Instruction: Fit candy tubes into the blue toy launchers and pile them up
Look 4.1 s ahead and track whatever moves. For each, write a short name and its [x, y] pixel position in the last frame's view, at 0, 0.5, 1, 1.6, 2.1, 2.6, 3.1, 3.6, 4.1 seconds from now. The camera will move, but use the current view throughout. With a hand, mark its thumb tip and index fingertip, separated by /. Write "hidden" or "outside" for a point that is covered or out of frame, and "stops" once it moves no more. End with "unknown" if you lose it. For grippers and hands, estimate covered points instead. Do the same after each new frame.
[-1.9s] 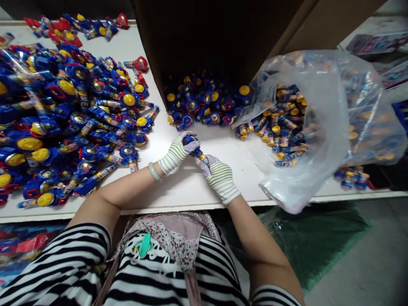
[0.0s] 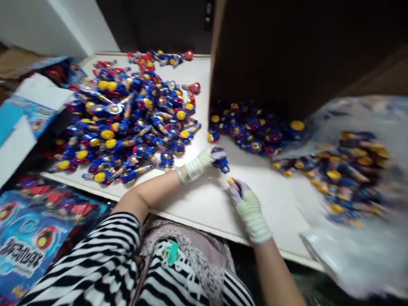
blue toy launcher: [220, 160] [218, 167] [222, 166] [221, 173] [199, 152] hidden hidden hidden hidden
candy tube with yellow cap: [235, 186] [231, 185] [232, 184] [224, 197] [213, 176] hidden hidden hidden hidden
blue toy launcher: [214, 136] [214, 136] [214, 136] [214, 136] [214, 136] [214, 136] [217, 148] [220, 172] [221, 176]
candy tube with yellow cap: hidden hidden hidden hidden hidden hidden [289, 179] [233, 188] [231, 192]
left hand: [229, 154]/[230, 154] [225, 159]/[224, 157] [228, 160]/[227, 157] [227, 169]/[228, 164] [210, 152]/[210, 150] unknown
right hand: [230, 186]/[229, 181] [227, 185]/[229, 181] [227, 184]/[230, 179] [228, 184]/[215, 191] [223, 181]/[217, 181] [295, 173]/[292, 168] [284, 179]/[288, 175] [228, 188]/[229, 185] [222, 191]/[224, 192]

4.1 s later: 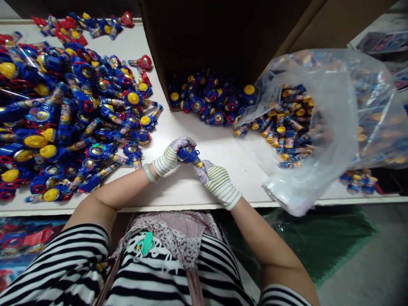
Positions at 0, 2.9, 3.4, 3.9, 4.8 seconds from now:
blue toy launcher with yellow disc: hidden [183, 116] [181, 121] [172, 133] [179, 156]
candy tube with yellow cap: hidden hidden hidden [229, 177] [200, 170]
blue toy launcher: hidden [200, 150] [195, 185] stops
blue toy launcher with red trim: hidden [236, 158] [242, 186] stops
blue toy launcher: hidden [220, 139] [224, 172] stops
left hand: [186, 140]/[193, 146] [216, 107]/[210, 108] [182, 120]/[175, 107] [178, 134]/[175, 121] [185, 165]/[189, 145]
right hand: [193, 167]/[197, 167] [243, 148]/[242, 143] [248, 162]/[247, 153] [222, 170]/[225, 161] [194, 173]/[196, 165]

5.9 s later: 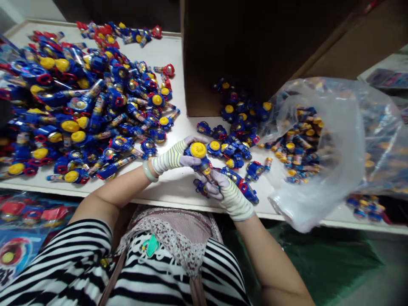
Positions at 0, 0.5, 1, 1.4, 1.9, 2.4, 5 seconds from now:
blue toy launcher with yellow disc: [198, 152] [177, 128] hidden hidden hidden hidden hidden
candy tube with yellow cap: [210, 176] [194, 156] hidden hidden hidden hidden hidden
blue toy launcher: [195, 154] [195, 154] [195, 154] [194, 151] [207, 158] [211, 167] hidden
candy tube with yellow cap: [268, 164] [268, 164] [268, 164] [267, 165] [221, 171] [218, 181] hidden
left hand: [204, 163]/[207, 144] [178, 130]/[178, 115] unknown
right hand: [210, 168]/[201, 181] [200, 157]/[193, 156] [290, 172]/[288, 164] [265, 166]/[270, 166] [218, 174]/[216, 169] [218, 179]/[213, 188] [287, 154]/[296, 158]

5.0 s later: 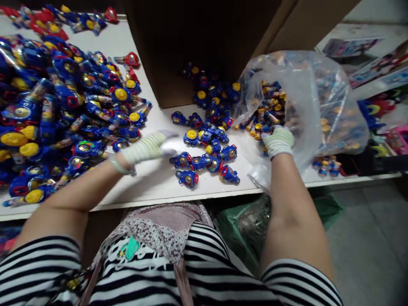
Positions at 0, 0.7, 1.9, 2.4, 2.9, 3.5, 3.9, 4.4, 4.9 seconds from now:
blue toy launcher: [182, 161] [176, 144] [167, 145] hidden hidden hidden hidden hidden hidden
candy tube with yellow cap: hidden [199, 154] [186, 167] hidden hidden hidden hidden hidden hidden
blue toy launcher: [187, 178] [187, 178] [187, 178] [187, 178] [190, 179] [184, 151] [179, 153] [174, 152] [174, 146]
candy tube with yellow cap: hidden hidden hidden hidden [259, 144] [202, 165] [196, 164] [190, 173] [188, 166]
left hand: [179, 153]/[181, 139] [180, 137]/[181, 138] [176, 144]/[176, 138] unknown
right hand: [259, 129]/[266, 131] [195, 158]/[195, 152] [184, 156]/[179, 171] [222, 143]/[216, 140] [251, 148]/[254, 142] [201, 165]/[199, 158] [192, 165]/[194, 159] [188, 165]/[184, 175] [185, 158]/[184, 166]

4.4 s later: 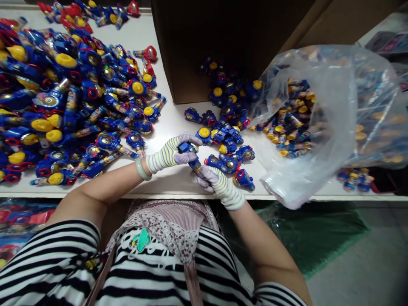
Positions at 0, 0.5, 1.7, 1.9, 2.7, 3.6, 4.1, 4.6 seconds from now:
blue toy launcher with yellow disc: [215, 162] [215, 162] [215, 162] [215, 162] [200, 145] [182, 148] [130, 111] [67, 67]
candy tube with yellow cap: hidden hidden hidden [287, 146] [226, 156] [206, 164] hidden hidden
candy tube with yellow cap: hidden hidden hidden hidden hidden hidden [290, 146] [235, 155]
right hand: [200, 165]/[194, 174] [198, 157]/[195, 165] [292, 149]/[293, 144] [279, 146]/[284, 142] [225, 161]/[224, 150] [197, 161]/[198, 171] [285, 139]/[289, 146] [236, 160]/[237, 151]

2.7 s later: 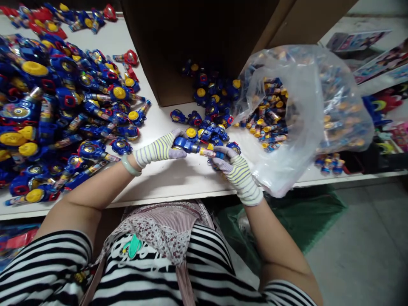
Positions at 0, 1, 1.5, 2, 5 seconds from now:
blue toy launcher with yellow disc: [186, 144] [168, 149] [113, 118] [36, 74] [36, 74]
candy tube with yellow cap: [212, 154] [193, 163] hidden hidden hidden
blue toy launcher with yellow disc: [191, 133] [191, 133] [191, 133] [188, 141] hidden
candy tube with yellow cap: hidden hidden [271, 139] [220, 152] hidden
blue toy launcher: hidden hidden [205, 137] [205, 137] [174, 136]
left hand: [188, 154]/[187, 139] [174, 160]/[177, 146] unknown
right hand: [211, 158]/[210, 148] [184, 161]/[186, 171] [265, 133]/[270, 139] [222, 156]/[222, 148] [208, 145]/[205, 139]

